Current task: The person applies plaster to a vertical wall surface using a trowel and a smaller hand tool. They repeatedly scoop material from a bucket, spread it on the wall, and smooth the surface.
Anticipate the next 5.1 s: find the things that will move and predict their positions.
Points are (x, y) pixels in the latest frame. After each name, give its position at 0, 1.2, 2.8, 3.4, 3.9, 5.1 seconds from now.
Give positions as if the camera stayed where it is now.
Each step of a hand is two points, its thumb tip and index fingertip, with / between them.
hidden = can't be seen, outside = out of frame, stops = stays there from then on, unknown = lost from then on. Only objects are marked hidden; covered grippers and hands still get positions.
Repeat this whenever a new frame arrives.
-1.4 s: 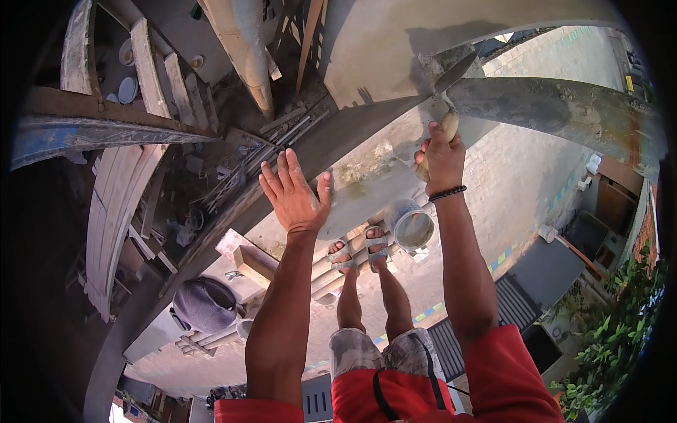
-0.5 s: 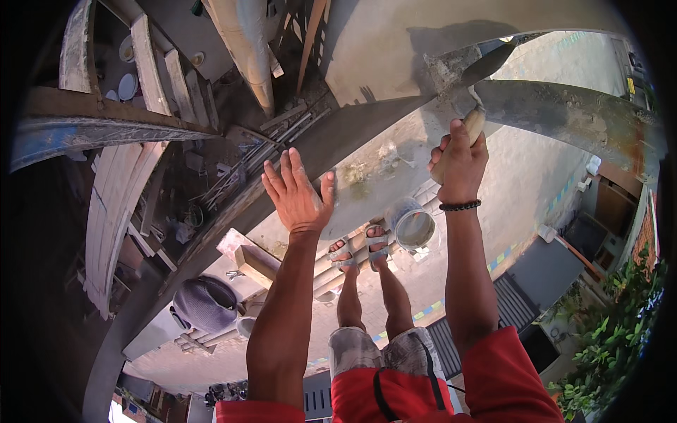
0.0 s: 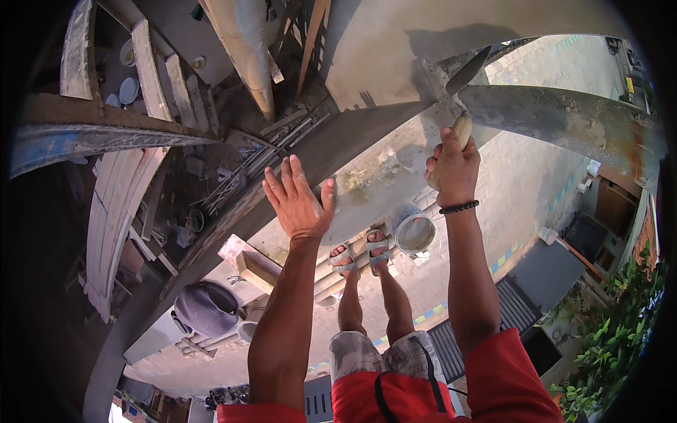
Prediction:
pointed steel trowel with wooden handle: (458, 94) (484, 91) (484, 91) (449, 102) (470, 99) (463, 93)
right hand: (451, 126)/(450, 133) (454, 120)/(451, 128) (456, 110)/(449, 115) (439, 113)/(436, 122) (444, 127)/(443, 136) (446, 125)/(444, 133)

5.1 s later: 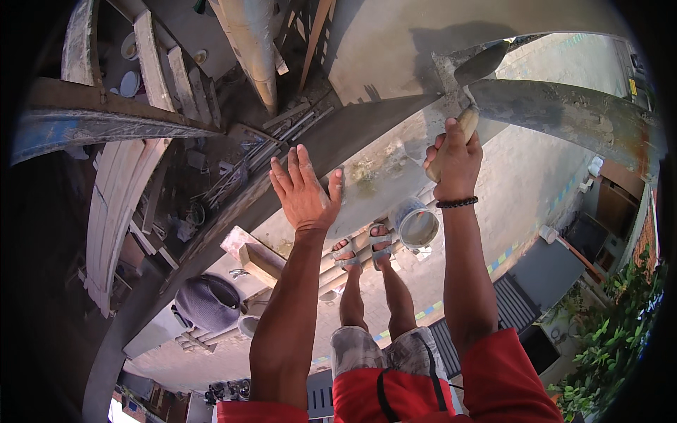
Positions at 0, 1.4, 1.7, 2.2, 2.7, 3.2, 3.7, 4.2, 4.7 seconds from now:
pointed steel trowel with wooden handle: (469, 87) (462, 92) (464, 92) (464, 101) (489, 104) (492, 89) (468, 94) (459, 101) (437, 195)
right hand: (452, 118)/(450, 126) (452, 114)/(451, 121) (459, 121)/(458, 129) (458, 134)/(459, 141) (466, 134)/(468, 137) (468, 122)/(470, 126) (458, 132)/(461, 137) (452, 132)/(452, 137) (435, 242)/(441, 217)

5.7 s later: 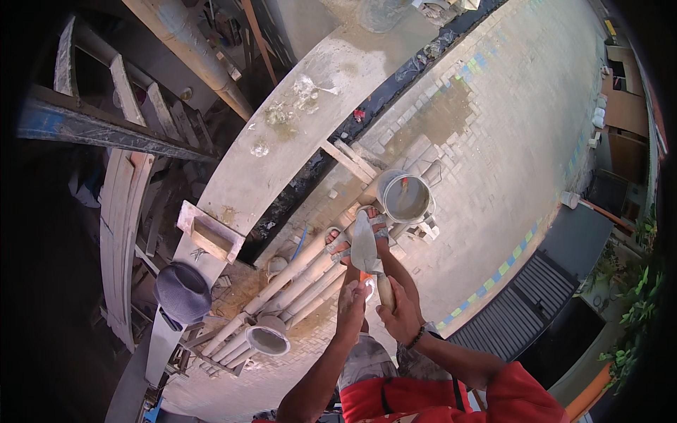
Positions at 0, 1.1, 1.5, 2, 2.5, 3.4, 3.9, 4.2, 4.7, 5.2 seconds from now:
pointed steel trowel with wooden handle: (370, 259) (322, 292) (325, 284) (332, 291) (338, 282) (331, 232) (332, 230) (342, 223) (335, 218) (350, 218)
paintbrush with red-tipped handle: (402, 190) (399, 203) (409, 209) (450, 213) (433, 223) (419, 203) (403, 208) (424, 198) (436, 196) (448, 198)
left hand: (360, 281)/(358, 277) (340, 302)/(347, 302) (345, 298)/(350, 299) (353, 303)/(356, 300) (354, 295)/(360, 294) (327, 209)/(338, 211) (334, 231)/(345, 232) (340, 202)/(350, 204) (343, 189)/(351, 191) (352, 188)/(357, 191)
right hand: (380, 307)/(391, 277) (406, 207)/(408, 202) (417, 208)/(419, 205) (467, 203)/(466, 196) (440, 222)/(441, 222) (436, 220)/(432, 221) (438, 221)/(433, 225) (442, 217)/(436, 221) (447, 220)/(442, 229) (450, 224)/(443, 226)

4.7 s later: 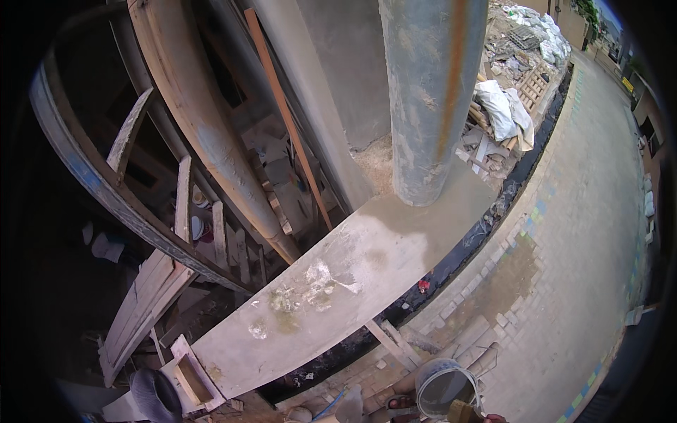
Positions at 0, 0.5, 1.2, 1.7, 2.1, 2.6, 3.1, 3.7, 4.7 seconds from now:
pointed steel trowel with wooden handle: (350, 409) (368, 412) (373, 420) outside outside outside outside stops
paintbrush with red-tipped handle: (468, 415) (474, 420) (486, 400) (464, 293) (373, 167) (364, 170) (337, 157) stops
left hand: (369, 381)/(378, 384) (379, 382)/(386, 385) (377, 400)/(384, 401) outside outside outside outside stops
right hand: (488, 421)/outside outside (500, 409)/(501, 404) (488, 313)/(492, 287) (359, 156)/(365, 136) (349, 156)/(345, 140) (343, 151)/(335, 143) (338, 153)/(333, 150) (346, 153)/(342, 145)

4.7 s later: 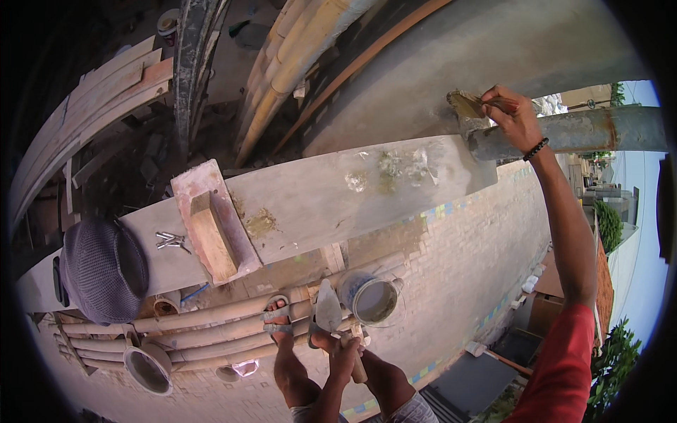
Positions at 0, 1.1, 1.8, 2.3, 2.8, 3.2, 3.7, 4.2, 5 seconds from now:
pointed steel trowel with wooden handle: (334, 321) (339, 320) (338, 318) (336, 319) (336, 319) (329, 323) (331, 332) (338, 329) (313, 324)
paintbrush with red-tipped handle: (475, 107) (479, 84) (463, 114) (433, 58) (464, 97) (521, 208) (511, 148) (500, 110) (522, 141)
left hand: (357, 339)/(357, 342) (362, 336)/(361, 339) (361, 336)/(361, 339) (361, 336)/(360, 339) (361, 334)/(360, 337) (353, 336)/(352, 337) (350, 346)/(348, 349) (361, 343)/(357, 345) (325, 340)/(322, 346)
right hand: (487, 112)/(488, 107) (484, 90)/(487, 86) (466, 104)/(467, 99) (439, 75)/(438, 69) (475, 93)/(471, 89) (535, 211)/(536, 203) (549, 140)/(547, 133) (534, 125)/(526, 111) (555, 155)/(551, 154)

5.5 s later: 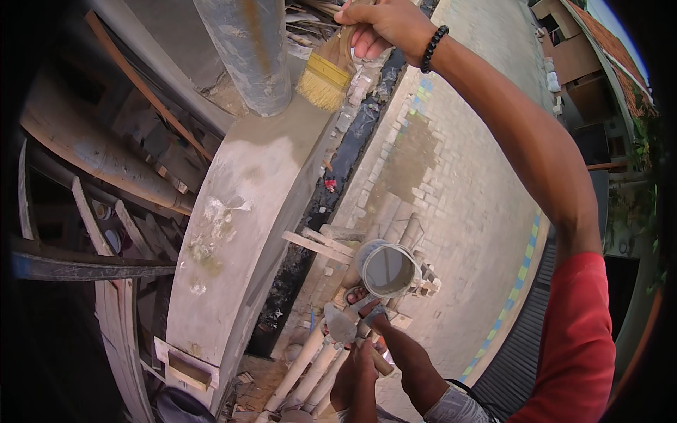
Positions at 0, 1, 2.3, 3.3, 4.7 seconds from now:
pointed steel trowel with wooden handle: (348, 333) (341, 335) (346, 362) (411, 322) outside
paintbrush with red-tipped handle: (332, 62) (448, 266) (398, 270) (373, 307) hidden
rectangular plastering float with wooden handle: (187, 367) (187, 367) (187, 367) (187, 367) outside
left hand: (367, 339)/(370, 346) (360, 343)/(366, 346) (371, 379)/(365, 373) (207, 365)/(187, 374) outside
right hand: (349, 14)/(350, 29) (471, 255)/(471, 255) (404, 278)/(405, 267) (432, 364)/(432, 357) outside

